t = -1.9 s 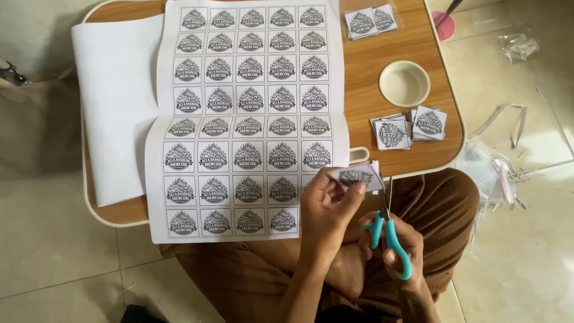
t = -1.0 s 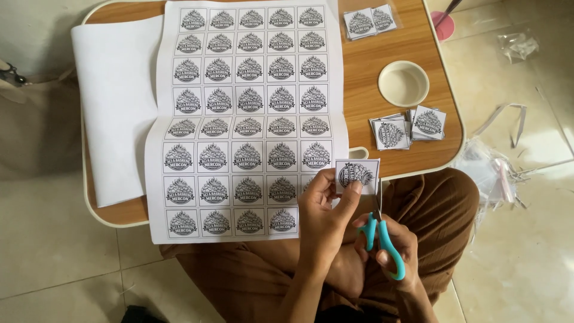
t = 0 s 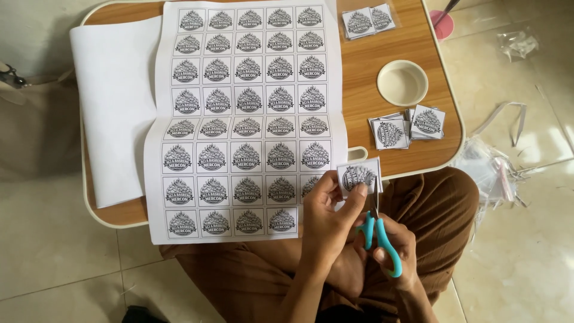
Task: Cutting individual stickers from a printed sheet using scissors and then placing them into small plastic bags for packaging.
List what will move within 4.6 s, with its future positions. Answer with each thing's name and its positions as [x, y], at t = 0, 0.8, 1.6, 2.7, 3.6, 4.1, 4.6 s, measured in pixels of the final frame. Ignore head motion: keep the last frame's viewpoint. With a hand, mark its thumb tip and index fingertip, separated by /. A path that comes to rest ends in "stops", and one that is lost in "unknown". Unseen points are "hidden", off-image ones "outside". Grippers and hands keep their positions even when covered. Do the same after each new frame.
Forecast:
square logo sticker: [359, 178] [352, 180] [351, 174] [353, 177] [353, 177] [346, 183] [354, 189]
left hand: [365, 190]/[362, 184] [358, 191]/[356, 186] [359, 186]/[357, 194] [365, 189]/[363, 192] [366, 190]/[364, 193] [351, 182]/[354, 189] [361, 187]/[355, 201]
right hand: [373, 253]/[356, 223] [370, 252]/[356, 224] [366, 251]/[356, 224] [369, 253]/[356, 228] [364, 246]/[357, 223] [359, 254]/[351, 227] [370, 251]/[356, 225]

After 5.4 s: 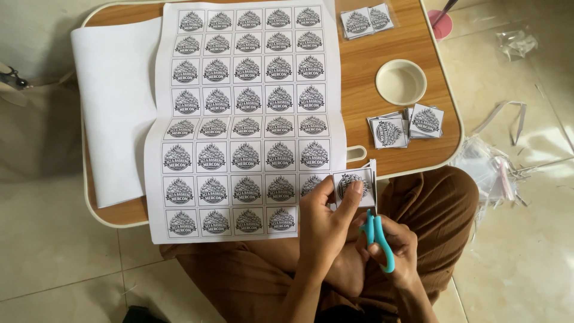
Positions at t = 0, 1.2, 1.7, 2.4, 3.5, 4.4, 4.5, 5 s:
square logo sticker: [353, 188] [355, 194] [354, 193] [353, 189] [339, 173] [341, 168] [341, 169] [348, 174]
left hand: [362, 187]/[354, 205] [361, 187]/[356, 202] [359, 185]/[351, 204] [358, 181]/[350, 200] [352, 181]/[343, 166] [348, 182]/[345, 180] [348, 183]/[343, 179] [355, 185]/[352, 181]
right hand: [366, 246]/[357, 222] [373, 249]/[358, 224] [365, 245]/[356, 221] [363, 241]/[355, 218] [366, 235]/[359, 211] [373, 256]/[350, 222] stops

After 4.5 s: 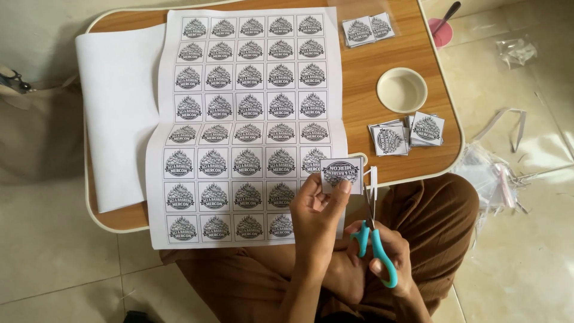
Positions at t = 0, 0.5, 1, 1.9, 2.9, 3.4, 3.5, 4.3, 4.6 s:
square logo sticker: [341, 176] [349, 180] [354, 180] stops
left hand: [348, 190]/[343, 185] [355, 192]/[352, 188] [362, 194]/[359, 189] stops

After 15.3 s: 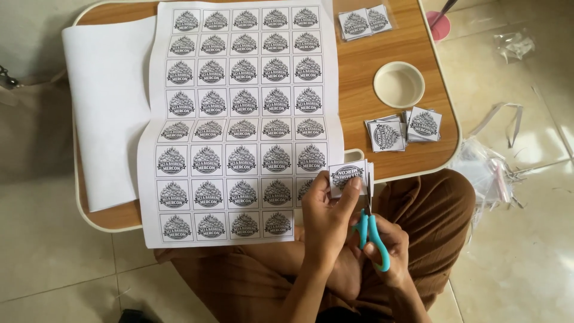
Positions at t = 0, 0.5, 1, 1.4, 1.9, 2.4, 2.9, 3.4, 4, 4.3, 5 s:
teal-handled scissors: [370, 219] [369, 219] [373, 219] [372, 216] [371, 214] [371, 218] [371, 215] [370, 211] stops
left hand: [358, 184]/[355, 183] [355, 180]/[355, 180] [361, 183]/[358, 188] [361, 184]/[360, 185] [361, 183]/[358, 183] [364, 175]/[357, 175] [357, 169]/[356, 174] [362, 169]/[357, 170] [362, 169]/[352, 185] [361, 170]/[355, 180] [360, 171]/[357, 174]
right hand: [363, 246]/[352, 224] [360, 246]/[353, 224] [370, 246]/[354, 221] [368, 241]/[353, 219] [363, 240]/[354, 217] [362, 245]/[353, 223] [361, 242]/[353, 220] [360, 238]/[352, 216] [366, 235]/[354, 212] [365, 233]/[352, 212] [373, 235]/[353, 210]

